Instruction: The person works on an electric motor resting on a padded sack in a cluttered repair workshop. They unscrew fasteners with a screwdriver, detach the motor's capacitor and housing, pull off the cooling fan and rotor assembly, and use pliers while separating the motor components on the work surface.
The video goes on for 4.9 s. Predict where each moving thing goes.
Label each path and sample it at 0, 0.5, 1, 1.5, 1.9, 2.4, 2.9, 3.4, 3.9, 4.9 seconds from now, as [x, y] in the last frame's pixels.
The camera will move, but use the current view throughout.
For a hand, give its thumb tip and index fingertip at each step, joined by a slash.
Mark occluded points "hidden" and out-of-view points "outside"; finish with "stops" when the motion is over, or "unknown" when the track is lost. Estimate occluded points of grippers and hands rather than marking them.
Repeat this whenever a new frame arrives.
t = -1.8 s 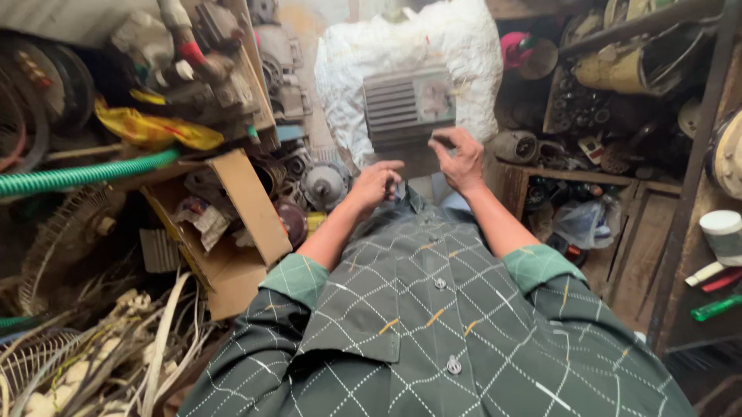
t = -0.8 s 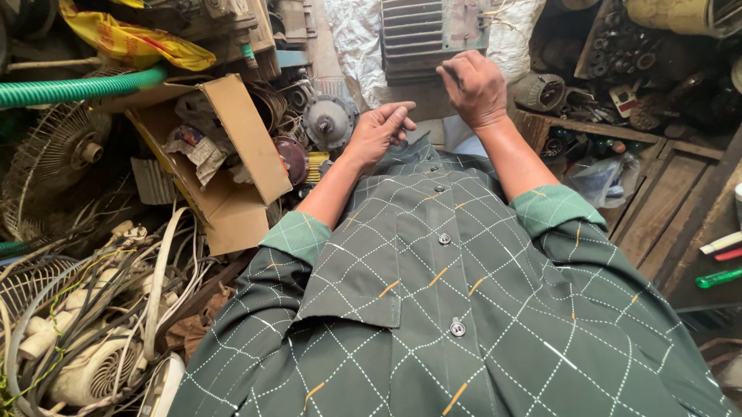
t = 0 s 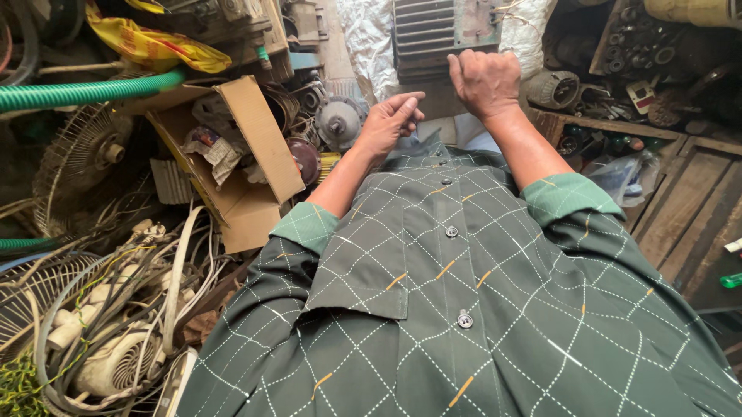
left hand: [415, 98]/[427, 93] [423, 92]/[433, 87] [423, 81]/[433, 74] [421, 85]/[431, 78] [422, 90]/[430, 83] [426, 88]/[434, 80] [425, 86]/[430, 78] [424, 81]/[427, 86] [432, 87]/[439, 102] [441, 98]/[444, 83]
right hand: [448, 59]/[464, 66] [448, 59]/[463, 66] [441, 59]/[454, 58] [437, 55]/[452, 57] [442, 56]/[454, 62] [444, 53]/[455, 56] [443, 53]/[454, 55] [438, 65]/[450, 59] [442, 101]/[443, 90] [445, 106]/[449, 97]

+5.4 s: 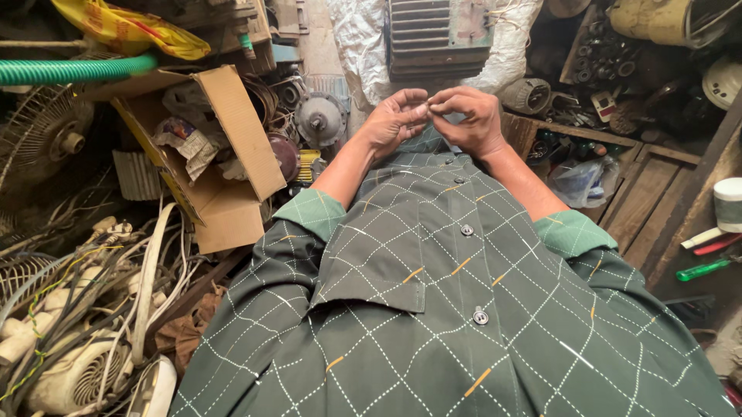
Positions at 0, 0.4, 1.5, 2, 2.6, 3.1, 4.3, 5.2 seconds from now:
left hand: [428, 102]/[431, 88] [421, 90]/[419, 85] [408, 91]/[407, 87] [410, 84]/[410, 81] [394, 75]/[400, 73] [395, 62]/[392, 60] [397, 76]/[395, 78] [401, 43]/[407, 51]
right hand: [432, 111]/[438, 108] [436, 66]/[441, 67] [427, 63]/[444, 61] [425, 60]/[442, 67] [422, 63]/[427, 61] [417, 61]/[428, 67] [407, 58]/[412, 56] [682, 246]/[675, 256]

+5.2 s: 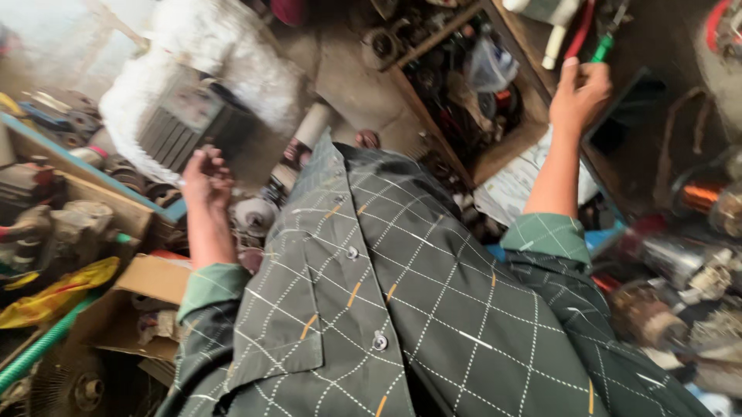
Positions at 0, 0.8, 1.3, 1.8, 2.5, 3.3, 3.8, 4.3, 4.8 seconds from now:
green-handled screwdriver: [605, 44] hidden hidden [635, 20] [612, 5] stops
left hand: [197, 141]/[210, 140] [196, 127]/[196, 133] [199, 134]/[202, 138] [200, 133]/[195, 143] [209, 131]/[206, 145] [231, 135]/[229, 142] [135, 133]/[177, 130] [177, 121]/[181, 122] [190, 131]/[189, 154]

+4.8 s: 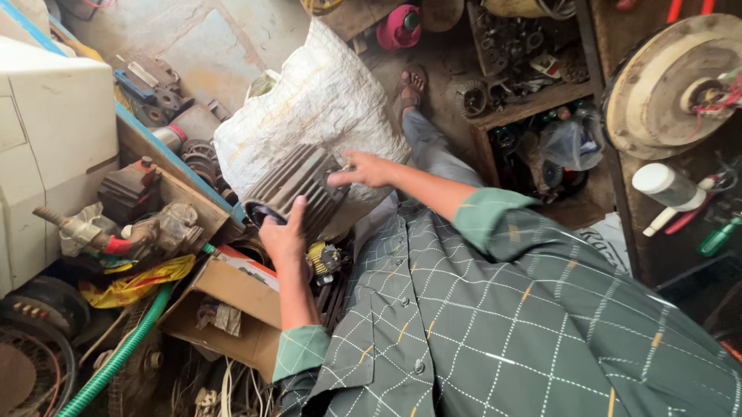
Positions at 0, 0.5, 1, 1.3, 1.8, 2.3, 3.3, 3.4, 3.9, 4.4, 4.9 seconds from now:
gray finned electric motor housing: [299, 191] [332, 171] [340, 172] [346, 168] [352, 165] [347, 162] [344, 164] [340, 165] [342, 166] [341, 164] [328, 179]
ball-peen hammer with wooden handle: hidden hidden hidden [423, 183] [387, 188] [364, 256] [366, 194] [373, 223] [344, 209] [336, 199] [394, 144]
left hand: [302, 198]/[291, 209] [382, 175]/[350, 178] [364, 210]/[296, 195] [370, 202]/[300, 188] [374, 191]/[306, 178] [375, 189]/[304, 174] [373, 188]/[301, 171] [373, 190]/[299, 173] [372, 190]/[297, 172] [369, 188]/[295, 171] [358, 185]/[315, 168]

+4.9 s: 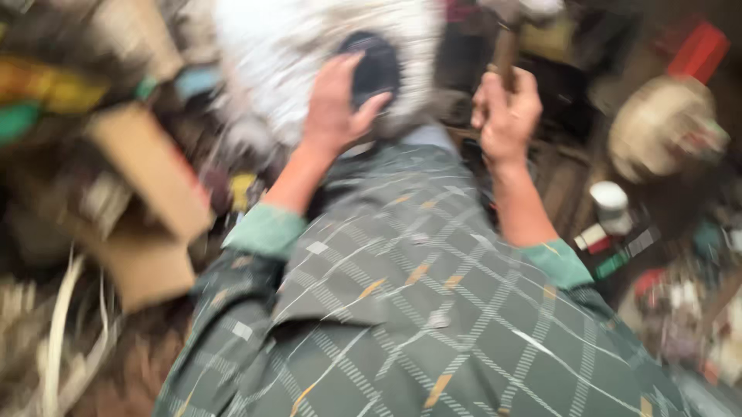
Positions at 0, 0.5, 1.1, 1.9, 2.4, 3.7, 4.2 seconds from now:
gray finned electric motor housing: [369, 72] [350, 80] [337, 77] [342, 71] [348, 78] [374, 66] [379, 63]
red-handled screwdriver: hidden hidden hidden hidden hidden [434, 94] [423, 77]
left hand: [386, 99]/[356, 56] [384, 97]/[355, 84] [354, 96]/[332, 91] [364, 88]/[339, 85] [375, 87]/[352, 84] [388, 113]/[327, 25] [392, 110]/[329, 24]

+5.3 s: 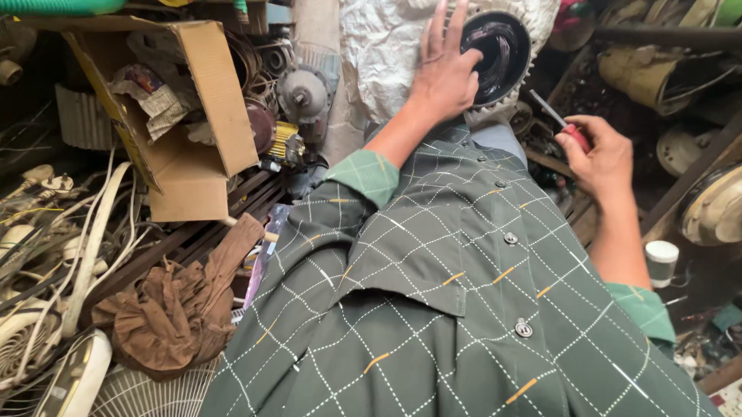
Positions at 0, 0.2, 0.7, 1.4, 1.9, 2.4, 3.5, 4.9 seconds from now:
gray finned electric motor housing: [493, 58] [492, 63] [486, 58] [461, 70] [460, 79] [450, 71] [466, 70] [458, 62]
red-handled screwdriver: [565, 126] [549, 125] [536, 57] [514, 64] [506, 83] hidden hidden [420, 48]
left hand: [478, 74]/[480, 57] [484, 75]/[486, 63] [477, 90]/[478, 70] [468, 71]/[526, 41] [482, 77]/[522, 56] [459, 75]/[505, 45] [503, 50]/[503, 20] [418, 57]/[397, 44]
right hand: [560, 133]/[570, 118] [541, 131]/[551, 116] [486, 67]/[538, 43] [469, 78]/[505, 64] [466, 88]/[502, 71] [456, 79]/[481, 64] [518, 36]/[496, 45] [427, 94]/[516, 52]

